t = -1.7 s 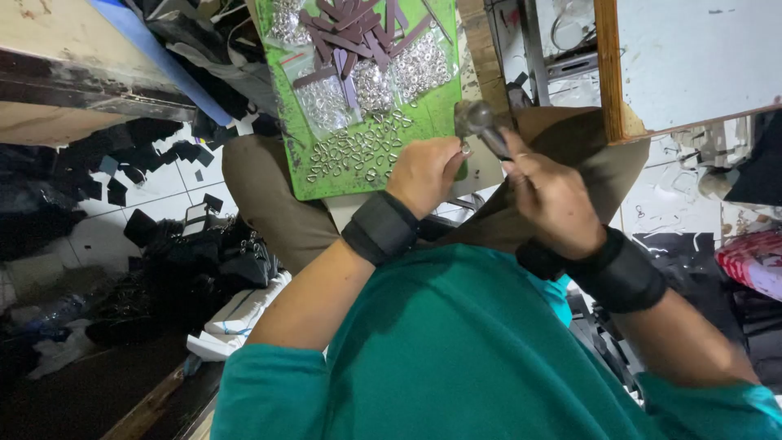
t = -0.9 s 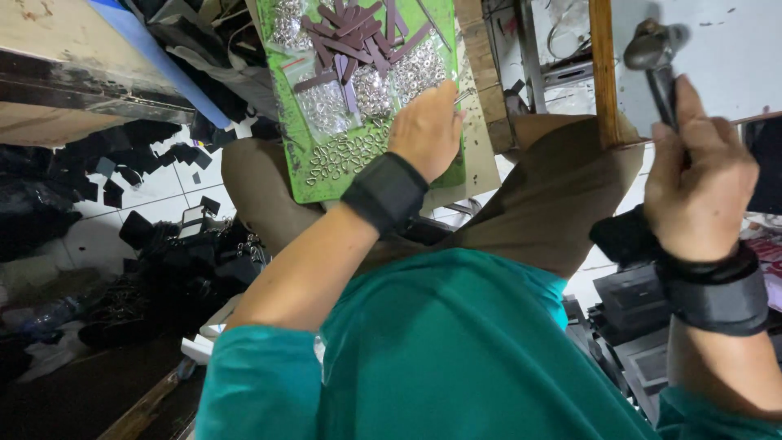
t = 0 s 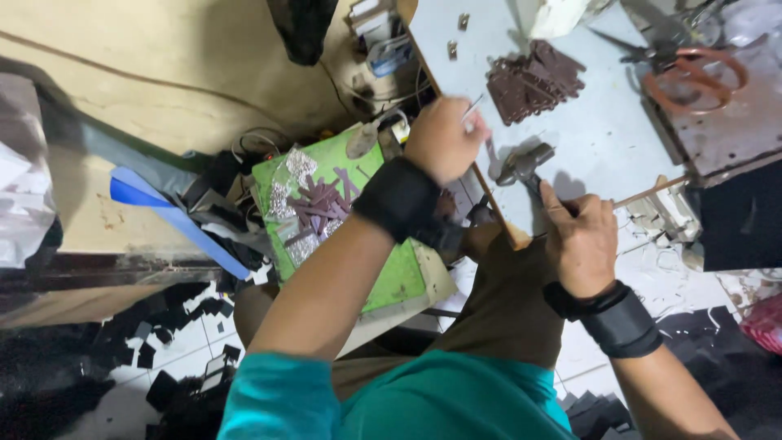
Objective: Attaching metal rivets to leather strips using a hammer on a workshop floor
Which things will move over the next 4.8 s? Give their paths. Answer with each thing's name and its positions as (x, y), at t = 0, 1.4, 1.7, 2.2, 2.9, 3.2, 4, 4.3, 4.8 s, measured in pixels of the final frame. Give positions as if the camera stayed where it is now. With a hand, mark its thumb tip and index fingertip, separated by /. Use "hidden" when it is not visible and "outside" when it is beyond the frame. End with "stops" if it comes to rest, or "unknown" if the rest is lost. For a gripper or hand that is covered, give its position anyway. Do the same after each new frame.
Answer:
metal hammer: (535, 186) (539, 205) stops
metal punch rod: (474, 106) (358, 200) (378, 189) (372, 183) (388, 259) (373, 259) (368, 245) (376, 246) (382, 244)
brown leather strip: (328, 229) (328, 229) (341, 237) (362, 249) (388, 264) (400, 272) (392, 263) stops
left hand: (483, 128)/(477, 135) (362, 211)/(359, 210) (369, 200)/(373, 203) (363, 197)/(365, 195) (411, 269)/(405, 270) (383, 250)/(389, 259) (377, 249)/(377, 246) (384, 249)/(383, 247) (386, 246)/(388, 245)
right hand: (547, 211)/(537, 184) (445, 259)/(437, 244) (435, 266)/(434, 253) (445, 269)/(443, 253) (408, 279)/(408, 264) (418, 270)/(414, 258) (408, 264)/(405, 259) stops

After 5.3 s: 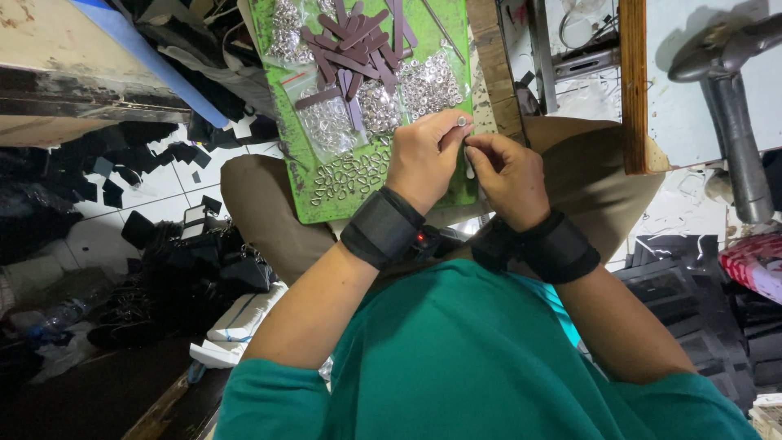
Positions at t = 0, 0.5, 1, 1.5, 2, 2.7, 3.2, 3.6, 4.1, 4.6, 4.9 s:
metal hammer: (731, 108) (731, 108) (715, 104) (508, 151) (521, 150) (491, 189) (543, 165) (534, 167) (535, 167) (532, 168) (526, 170)
metal punch rod: (462, 122) (467, 122) (465, 122) (465, 124) (465, 126) (456, 111) (457, 141) (459, 144) stops
brown leather strip: (469, 156) hidden hidden hidden hidden (461, 187) stops
left hand: (465, 126)/(469, 126) (475, 128)/(466, 136) (461, 130)/(452, 137) (468, 131)/(458, 139) (469, 131)/(452, 146) (457, 119)/(455, 126) (462, 149)/(460, 153) (463, 150)/(461, 155) (465, 150)/(463, 157) (465, 153)/(454, 164) (466, 154)/(454, 163)
right hand: (470, 152)/(467, 143) (519, 154)/(518, 141) (710, 139)/(729, 114) (519, 178)/(514, 142) (521, 172)/(517, 153) (499, 209)/(494, 176) (549, 187)/(546, 153) (544, 190)/(538, 158) (541, 188)/(537, 156) (542, 191)/(538, 159) (535, 192)/(530, 151)

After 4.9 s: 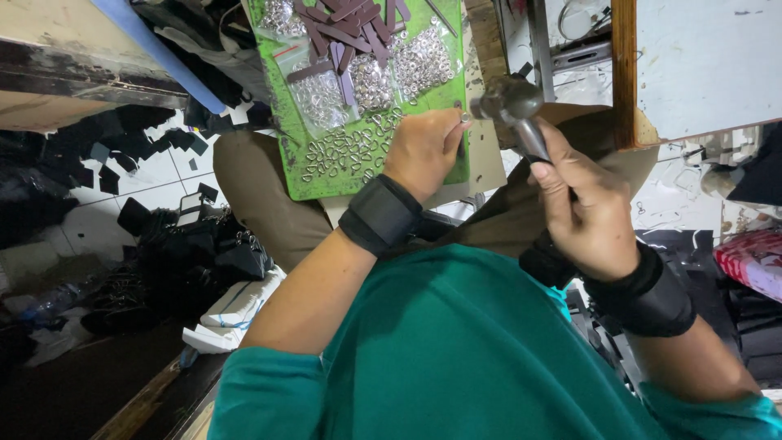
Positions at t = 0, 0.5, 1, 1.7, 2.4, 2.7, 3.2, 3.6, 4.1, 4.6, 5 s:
metal hammer: (529, 137) (502, 140) (488, 125) (532, 145) (526, 152) (524, 152) (522, 152) (522, 160) (549, 190) (488, 150) (505, 145)
metal punch rod: (464, 119) (465, 123) (466, 127) (454, 144) (457, 149) (458, 149) (459, 147) (461, 148) (463, 151) (468, 152) (435, 108)
left hand: (469, 126)/(456, 136) (465, 131)/(456, 141) (466, 130)/(465, 134) (458, 150)/(458, 154) (462, 155)/(463, 155) (461, 154)/(463, 153) (459, 155)/(459, 153) (461, 153)/(455, 158) (460, 156)/(458, 159) (465, 161)/(456, 166) (449, 109)/(443, 117)
right hand: (538, 159)/(534, 116) (515, 170)/(502, 129) (486, 142)/(490, 134) (537, 166)/(534, 131) (534, 172)/(529, 134) (533, 170)/(528, 133) (531, 171)/(528, 135) (531, 181)/(527, 144) (551, 212)/(555, 173) (502, 172)/(494, 136) (522, 172)/(519, 159)

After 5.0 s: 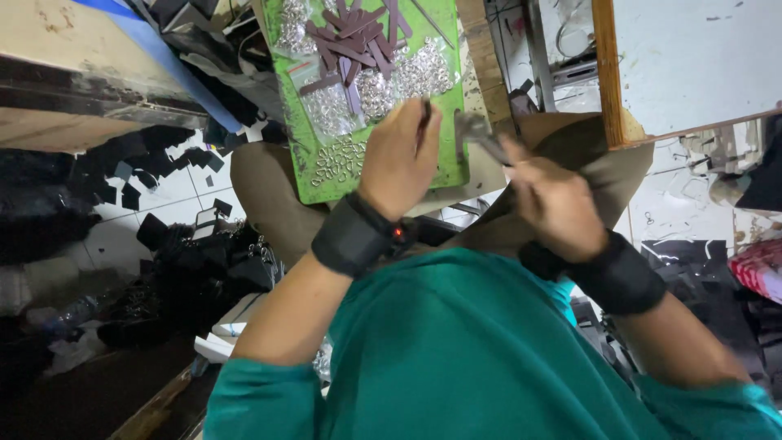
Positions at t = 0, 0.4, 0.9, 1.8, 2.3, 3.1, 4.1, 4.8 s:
metal hammer: (492, 147) (688, 59) (698, 35) (692, 31) (715, 53) stops
metal punch rod: (425, 115) (453, 95) (480, 75) outside outside outside (434, 132) (429, 86)
brown leather strip: (393, 22) (393, 22) (393, 22) (393, 22) (393, 22) hidden (470, 140) (454, 130)
left hand: (438, 115)/(434, 123) (449, 101)/(447, 96) (487, 87)/(474, 85) outside (362, 20)/(354, 33) (397, 2)/(397, 10) (464, 143)/(456, 152) (433, 96)/(437, 91)
right hand: (513, 173)/(510, 162) (697, 107)/(704, 58) (681, 79)/(691, 34) (671, 89)/(686, 30) (622, 87)/(634, 50) (541, 109)/(543, 98) (463, 159)/(465, 129) (460, 148)/(447, 125)

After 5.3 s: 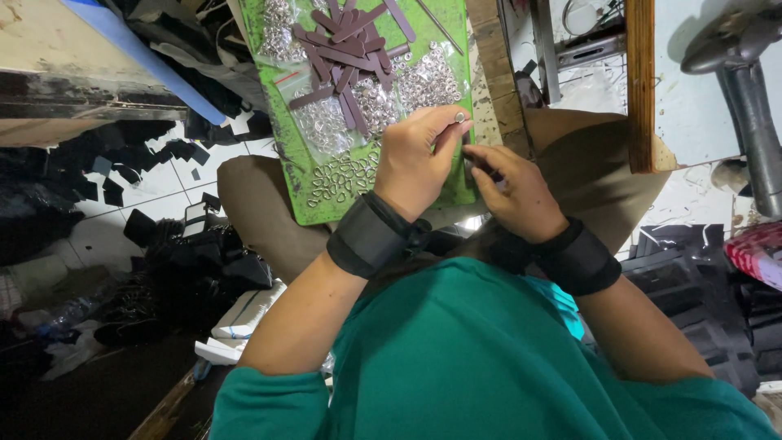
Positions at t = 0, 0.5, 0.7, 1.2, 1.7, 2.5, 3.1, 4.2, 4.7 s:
metal hammer: (749, 100) (749, 100) (749, 100) (749, 100) (749, 100) (544, 148) (512, 149) (485, 192) (537, 176)
metal punch rod: (459, 119) (463, 119) (463, 120) (463, 121) (464, 122) (468, 115) (469, 118) (441, 87) (448, 143)
left hand: (464, 123)/(467, 121) (464, 122)/(467, 126) (465, 123)/(468, 125) (465, 123)/(466, 127) (460, 131)/(454, 130) (461, 124)/(450, 136) (468, 122)/(452, 138) (450, 94)/(449, 105) (453, 152)/(456, 151)
right hand: (474, 170)/(461, 148) (474, 168)/(461, 146) (473, 170)/(461, 146) (472, 169)/(462, 147) (556, 162)/(556, 136) (551, 177)/(552, 139) (516, 173)/(514, 128) (503, 222)/(493, 175) (542, 198)/(536, 165)

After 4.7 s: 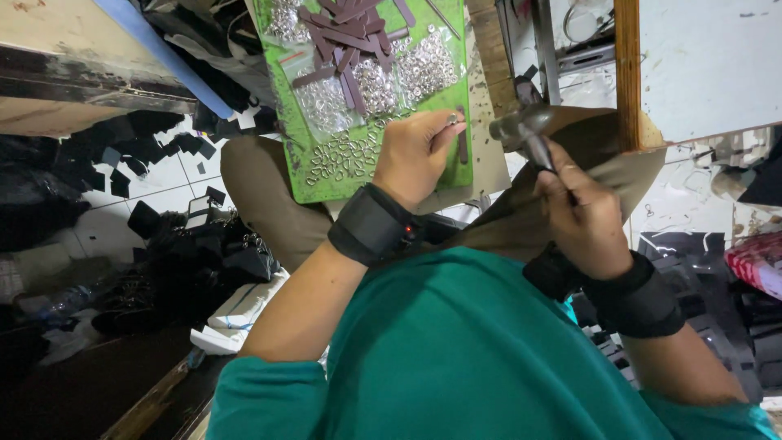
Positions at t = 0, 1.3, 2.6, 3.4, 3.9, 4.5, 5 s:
metal hammer: (539, 152) (535, 160) (541, 155) (492, 128) (550, 150) (541, 156) (539, 158)
metal punch rod: (453, 120) (458, 125) (465, 123) (440, 139) (452, 151) (460, 154) (461, 155)
left hand: (457, 129)/(461, 128) (462, 129)/(460, 134) (460, 135)/(462, 126) (448, 144)/(452, 139) (455, 160)/(457, 151) (459, 163)/(461, 154) (458, 166)/(461, 158)
right hand: (544, 175)/(538, 143) (540, 180)/(535, 148) (554, 187)/(558, 141) (499, 150)/(493, 113) (556, 177)/(557, 134) (545, 181)/(547, 144) (544, 184)/(547, 145)

